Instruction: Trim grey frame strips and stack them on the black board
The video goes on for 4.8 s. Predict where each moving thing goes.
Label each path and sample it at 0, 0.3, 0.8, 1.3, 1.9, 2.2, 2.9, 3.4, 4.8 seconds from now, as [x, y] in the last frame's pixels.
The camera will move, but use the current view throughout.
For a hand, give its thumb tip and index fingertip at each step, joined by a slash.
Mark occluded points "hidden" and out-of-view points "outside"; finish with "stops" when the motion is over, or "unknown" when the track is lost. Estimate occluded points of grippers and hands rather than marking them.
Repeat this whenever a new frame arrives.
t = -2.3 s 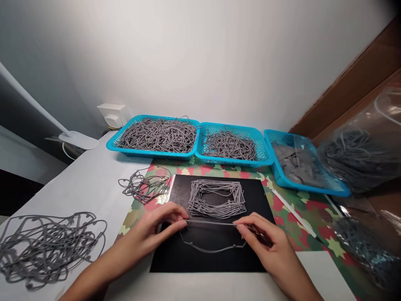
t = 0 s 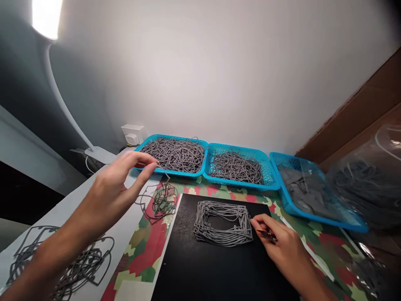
grey frame strip: [157, 186] [154, 188] [212, 252] [203, 294] [202, 297] [229, 278] [225, 259] [225, 214] hidden
small red snips: [268, 236] [272, 237] [248, 277] [243, 280] [238, 284] [266, 259] [282, 256] [263, 219] [268, 241]
left hand: [150, 162]/[151, 162] [147, 164]/[150, 163] [187, 249]/[195, 247] outside outside/[178, 278] [184, 281]/[184, 292] [195, 258]/[197, 264] [206, 205]/[202, 209] [168, 174]/[169, 179]
right hand: [255, 224]/[253, 230] [255, 221]/[254, 226] [219, 258]/[208, 246] unknown

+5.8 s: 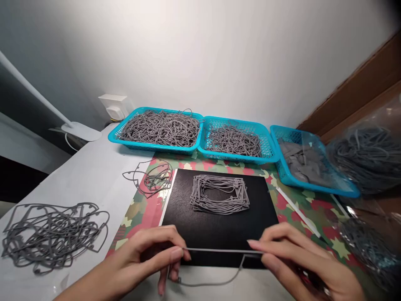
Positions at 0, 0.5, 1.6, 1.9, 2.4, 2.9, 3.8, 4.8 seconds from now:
grey frame strip: [214, 264] [216, 239] [217, 187] hidden hidden hidden hidden hidden
grey frame strip: hidden hidden hidden hidden [150, 168] [141, 176] [179, 219] [212, 242]
small red snips: [316, 284] [270, 244] [251, 195] [265, 192] [267, 194] [264, 217] [256, 273] [285, 271]
left hand: [181, 245]/[185, 262] [189, 231]/[191, 237] [192, 176]/[185, 182] [168, 178]/[160, 178] [137, 147]/[139, 152] [126, 167]/[135, 172] [134, 170]/[137, 181] [220, 234]/[213, 257]
right hand: [256, 252]/[244, 245] [243, 229]/[240, 232] [244, 183]/[237, 176] [251, 180]/[249, 173] [257, 180]/[253, 178] unknown

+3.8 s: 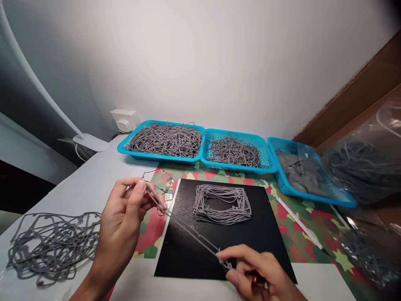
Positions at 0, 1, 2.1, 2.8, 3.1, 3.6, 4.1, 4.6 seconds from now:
grey frame strip: [185, 226] [216, 250] [213, 267] [217, 228] [222, 218] [225, 197] hidden hidden
grey frame strip: hidden [243, 261] [306, 258] [306, 258] [306, 258] [306, 258] [300, 252] [254, 257]
small red snips: [260, 283] [288, 278] hidden [268, 223] [272, 208] [266, 196] hidden hidden
left hand: [146, 178]/[147, 189] [224, 242]/[217, 266] [200, 262]/[202, 276] [196, 217]/[197, 228] [200, 212]/[198, 222] [210, 188]/[200, 194] [212, 206]/[210, 212] [249, 262]/[239, 269]
right hand: [227, 274]/[214, 262] [256, 260]/[254, 264] [230, 270]/[218, 244] [247, 212]/[245, 218] [249, 200]/[249, 208] [246, 186]/[245, 193] [289, 256]/[287, 243] [260, 251]/[252, 257]

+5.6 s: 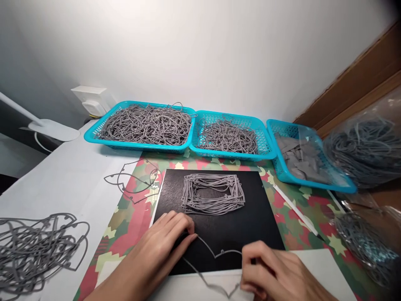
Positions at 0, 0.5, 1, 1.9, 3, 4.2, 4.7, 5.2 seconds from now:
grey frame strip: [213, 268] [212, 271] [209, 253] [199, 250] [205, 246] hidden hidden hidden
grey frame strip: hidden hidden hidden hidden hidden [130, 182] [117, 199] [212, 233]
small red snips: hidden hidden hidden hidden hidden [264, 185] [277, 210] [294, 270]
left hand: [189, 235]/[190, 241] [184, 239]/[188, 246] [186, 243]/[192, 238] [178, 223]/[179, 233] [184, 213]/[188, 218] [152, 191]/[142, 193] [133, 191]/[128, 203] [184, 230]/[189, 240]
right hand: [249, 273]/[248, 287] [243, 257]/[241, 266] unknown

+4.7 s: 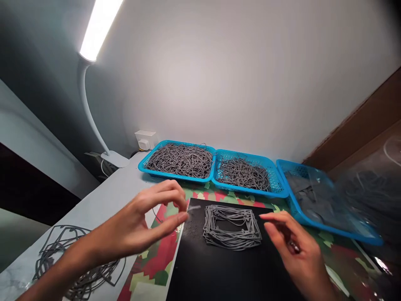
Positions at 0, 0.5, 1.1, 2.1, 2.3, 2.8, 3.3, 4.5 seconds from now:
grey frame strip: [175, 216] [238, 257] outside [228, 283] [232, 276] [234, 220] hidden hidden
grey frame strip: hidden [168, 205] [168, 205] [168, 205] [168, 205] [168, 205] [168, 208] [219, 271]
small red snips: [293, 246] outside [265, 279] [291, 291] [291, 283] [274, 226] [275, 228] [259, 292]
left hand: [186, 211]/[180, 221] [216, 250]/[220, 260] [193, 291]/[194, 291] [197, 262]/[201, 267] [202, 256]/[202, 262] [216, 208]/[212, 213] [174, 188]/[170, 188] unknown
right hand: [263, 227]/[258, 220] [262, 266]/[252, 256] [253, 273]/[248, 274] [261, 274]/[263, 282] [260, 265]/[261, 272] [252, 214]/[254, 221] [258, 216]/[262, 220] [226, 268]/[225, 273]

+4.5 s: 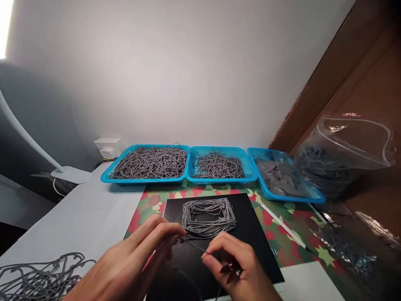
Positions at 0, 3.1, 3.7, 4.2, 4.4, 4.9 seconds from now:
stack of grey frame strips: [208, 217] [199, 218] [198, 219] [201, 215] [203, 216] [201, 218]
small red snips: [230, 269] hidden [281, 228] stops
right hand: [202, 258]/[203, 263] [202, 224]/[202, 218] [200, 219]/[205, 223] [206, 210]/[208, 217] [213, 216]/[212, 222] [216, 212]/[214, 216]

